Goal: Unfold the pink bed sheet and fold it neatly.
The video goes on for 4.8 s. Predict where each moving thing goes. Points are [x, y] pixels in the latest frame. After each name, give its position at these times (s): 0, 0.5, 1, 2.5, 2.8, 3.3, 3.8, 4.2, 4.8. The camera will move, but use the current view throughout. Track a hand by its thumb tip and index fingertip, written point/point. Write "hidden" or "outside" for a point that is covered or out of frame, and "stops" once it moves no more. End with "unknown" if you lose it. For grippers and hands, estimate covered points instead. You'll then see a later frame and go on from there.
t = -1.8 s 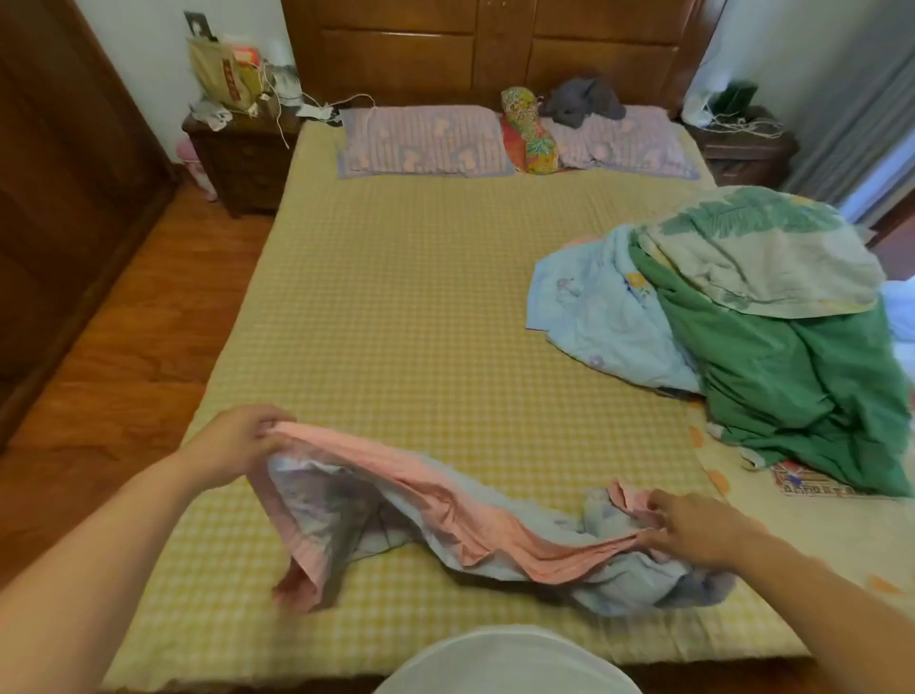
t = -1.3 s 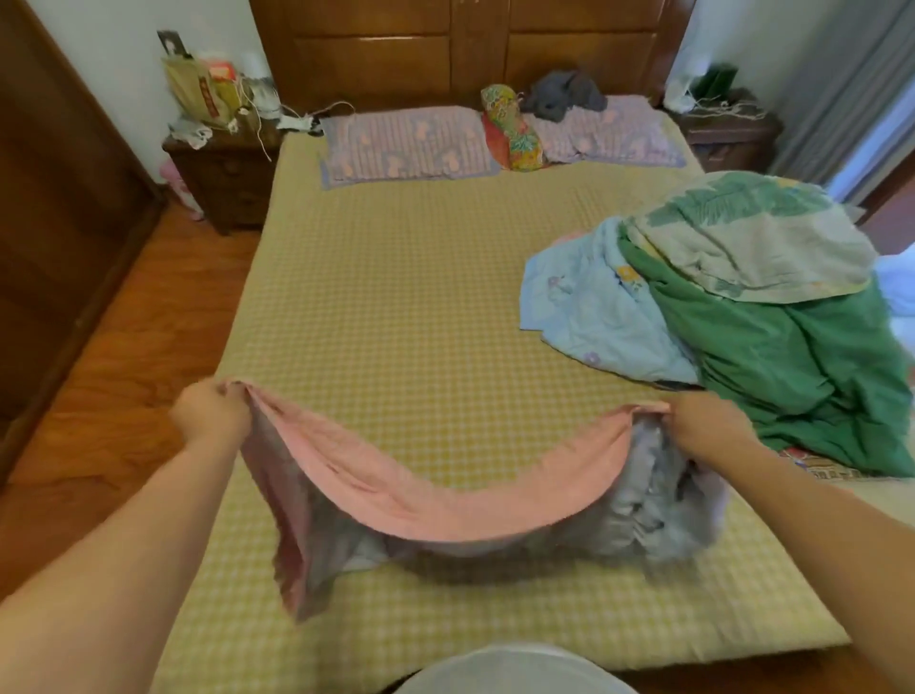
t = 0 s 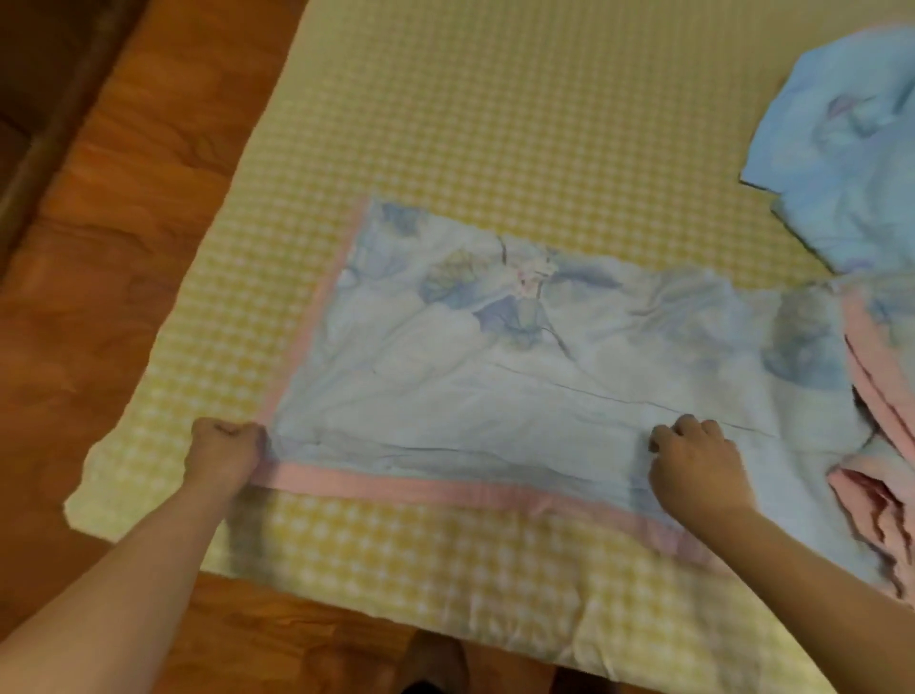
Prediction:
pink-edged floral bed sheet: [600, 386] [514, 402] [487, 378] [601, 393] [603, 379] [600, 367] [603, 378] [635, 379] [701, 422]
left hand: [267, 433]/[253, 445] [258, 433]/[270, 447] [162, 369]/[138, 356] [432, 447]/[437, 469] [416, 459]/[425, 468] [569, 492]/[574, 511] [655, 523]/[648, 515] [707, 535]/[700, 582] [846, 615]/[879, 606]
right hand: [684, 481]/[675, 465] [407, 228]/[417, 195] [306, 163]/[315, 120] [583, 259]/[594, 254] [588, 233]/[595, 229] [671, 247]/[676, 248] [784, 299]/[782, 284] [833, 438]/[882, 404] outside

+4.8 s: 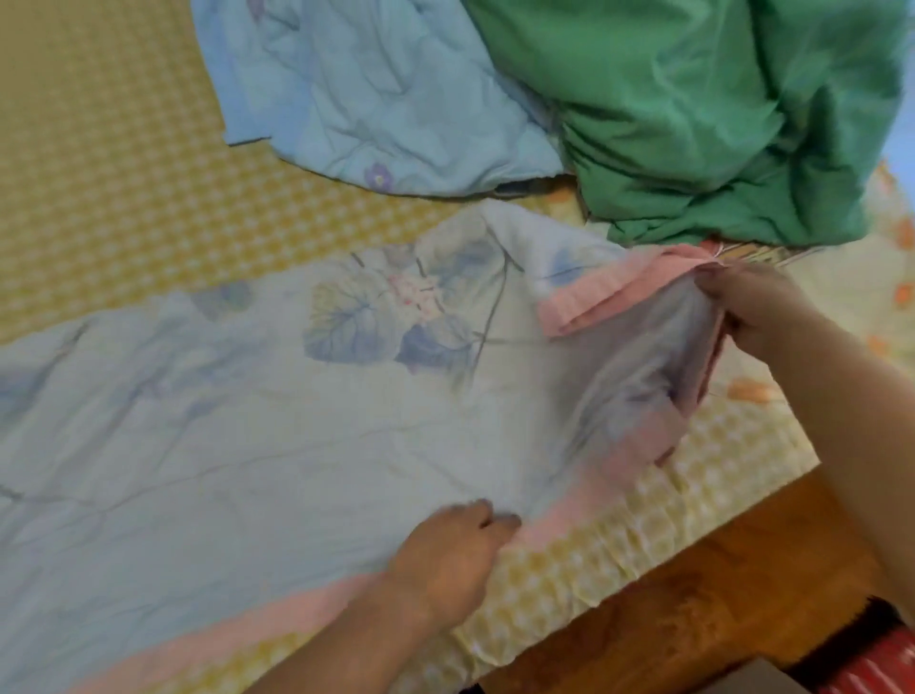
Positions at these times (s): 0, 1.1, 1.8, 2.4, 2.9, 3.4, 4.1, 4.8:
pink-edged floral bed sheet: [286, 458] [378, 475] [73, 514] [97, 502] [87, 531] outside outside outside
left hand: [486, 552]/[519, 511] [395, 214]/[418, 189] [101, 551]/[77, 578] [202, 582]/[184, 545] [222, 646]/[203, 668] outside outside outside
right hand: [686, 279]/[680, 276] [632, 534]/[617, 498] [180, 539]/[162, 539] [197, 334]/[198, 317] [105, 386]/[152, 326] outside/[65, 298] outside outside

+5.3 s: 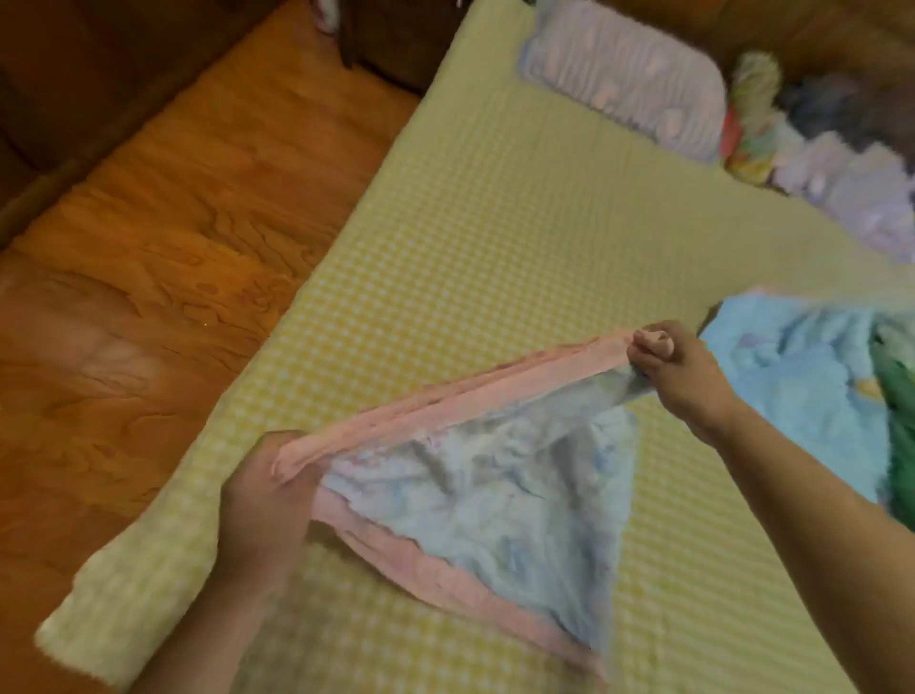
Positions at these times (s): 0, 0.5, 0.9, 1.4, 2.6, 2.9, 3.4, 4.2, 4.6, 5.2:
pink-edged floral bed sheet: [500, 486] outside outside [736, 693] [565, 552] [564, 498] [537, 474] [543, 466] [544, 461] [530, 510]

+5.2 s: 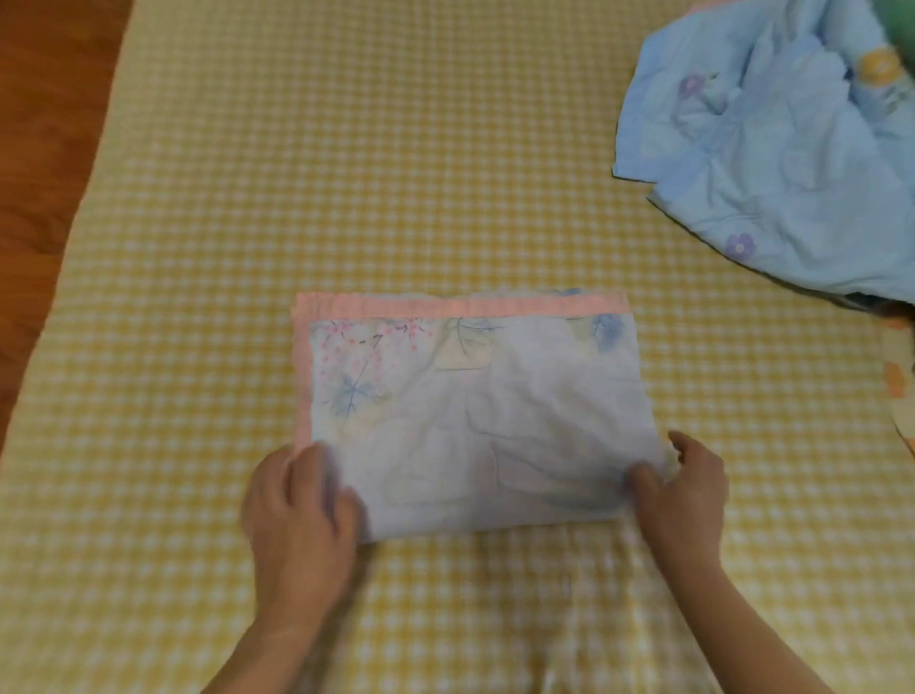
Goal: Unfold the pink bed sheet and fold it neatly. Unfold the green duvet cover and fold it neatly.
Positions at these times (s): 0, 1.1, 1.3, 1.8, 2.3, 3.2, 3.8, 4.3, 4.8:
pink-edged floral bed sheet: [479, 415] [478, 423] [492, 420] [292, 205] [249, 236] stops
green and white leaf-print duvet cover: [898, 26] [898, 26] [898, 26] [898, 26] [898, 26] [898, 26] [898, 26] outside outside
left hand: [341, 496]/[319, 458] [344, 394]/[307, 404] [345, 399]/[343, 407] outside [245, 434]/[243, 427] outside outside outside outside
right hand: [637, 464]/[662, 438] [583, 395]/[622, 396] [574, 400]/[574, 396] [349, 106]/[376, 97] [508, 347]/[524, 331] outside outside outside outside

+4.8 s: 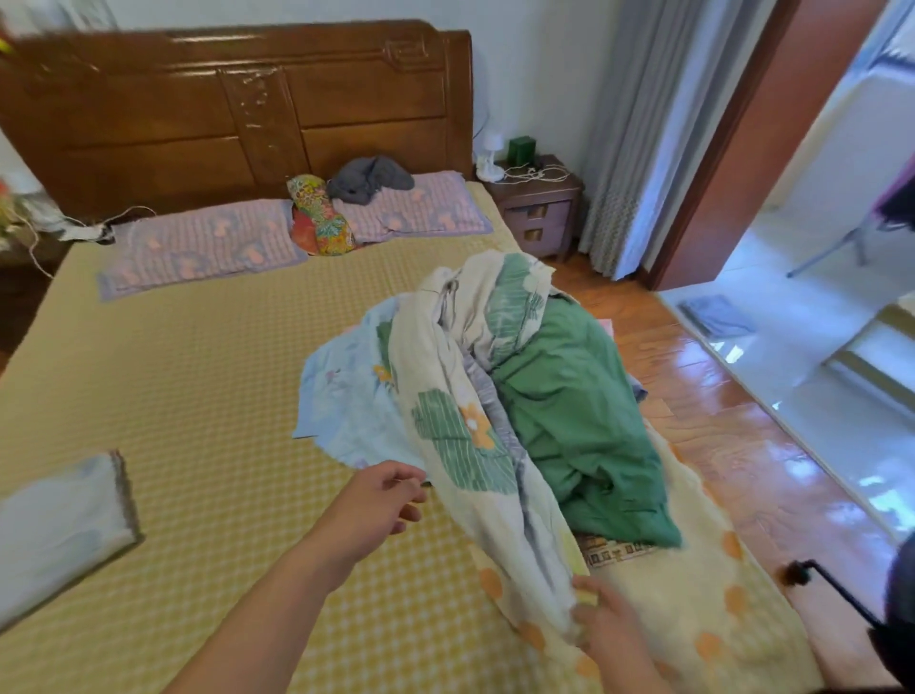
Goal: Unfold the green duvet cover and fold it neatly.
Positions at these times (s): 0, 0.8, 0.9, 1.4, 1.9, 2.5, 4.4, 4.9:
green and white leaf-print duvet cover: [522, 408] [343, 514] [336, 516] [130, 516] [320, 608] [316, 675] outside [172, 644]
left hand: [414, 484]/[426, 482] outside outside outside outside outside unknown
right hand: [574, 626]/[568, 596] [184, 631]/[183, 536] [186, 595]/[201, 547] unknown

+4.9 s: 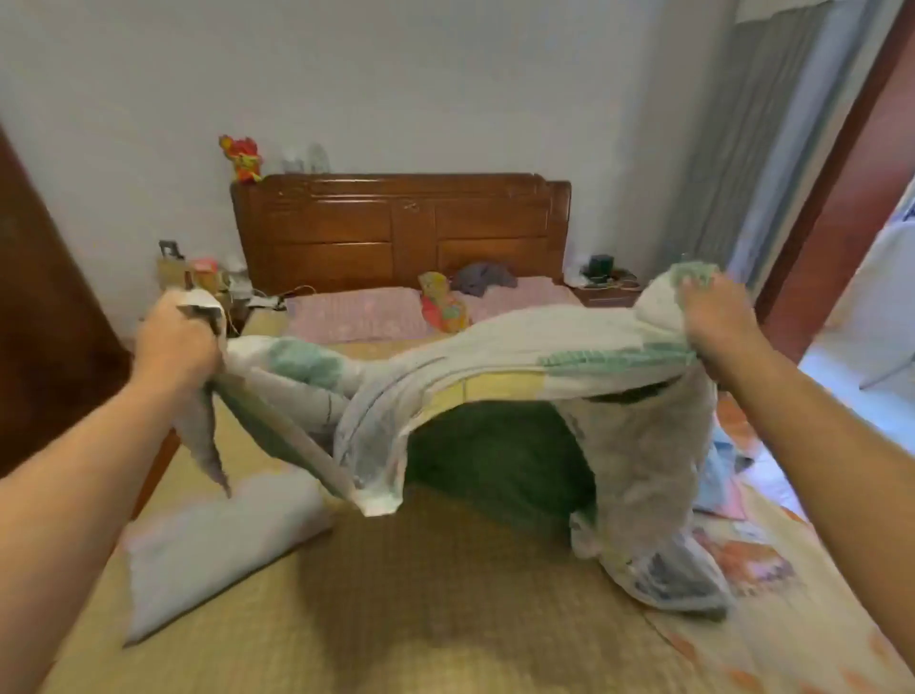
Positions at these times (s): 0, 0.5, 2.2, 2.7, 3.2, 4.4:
green and white leaf-print duvet cover: [561, 487] [549, 597] [732, 637] outside outside [451, 666]

